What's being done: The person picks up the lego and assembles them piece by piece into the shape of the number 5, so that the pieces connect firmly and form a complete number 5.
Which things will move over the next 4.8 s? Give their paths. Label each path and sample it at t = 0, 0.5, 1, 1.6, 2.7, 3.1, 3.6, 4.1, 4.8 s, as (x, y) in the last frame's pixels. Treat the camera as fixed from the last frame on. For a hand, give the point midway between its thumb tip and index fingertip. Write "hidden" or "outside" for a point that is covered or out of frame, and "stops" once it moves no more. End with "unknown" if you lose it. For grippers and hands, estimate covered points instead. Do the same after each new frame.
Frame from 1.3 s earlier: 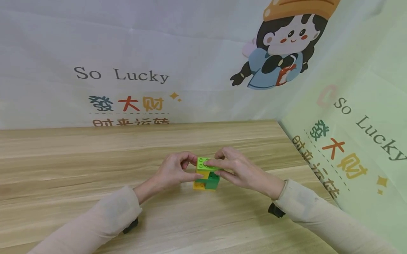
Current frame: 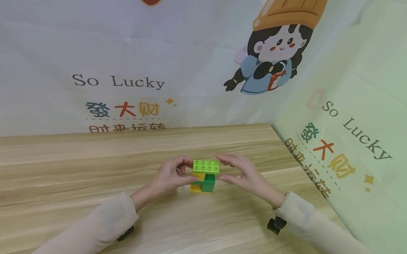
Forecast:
green and yellow lego number 5: (204, 177) (204, 177) (204, 177) (204, 175) (203, 167) (203, 165) (202, 164) stops
left hand: (192, 170) (187, 170) (190, 170) (191, 169) (192, 157) stops
right hand: (213, 165) (214, 175) (209, 176) (209, 175) (207, 167) (207, 165) (206, 164) stops

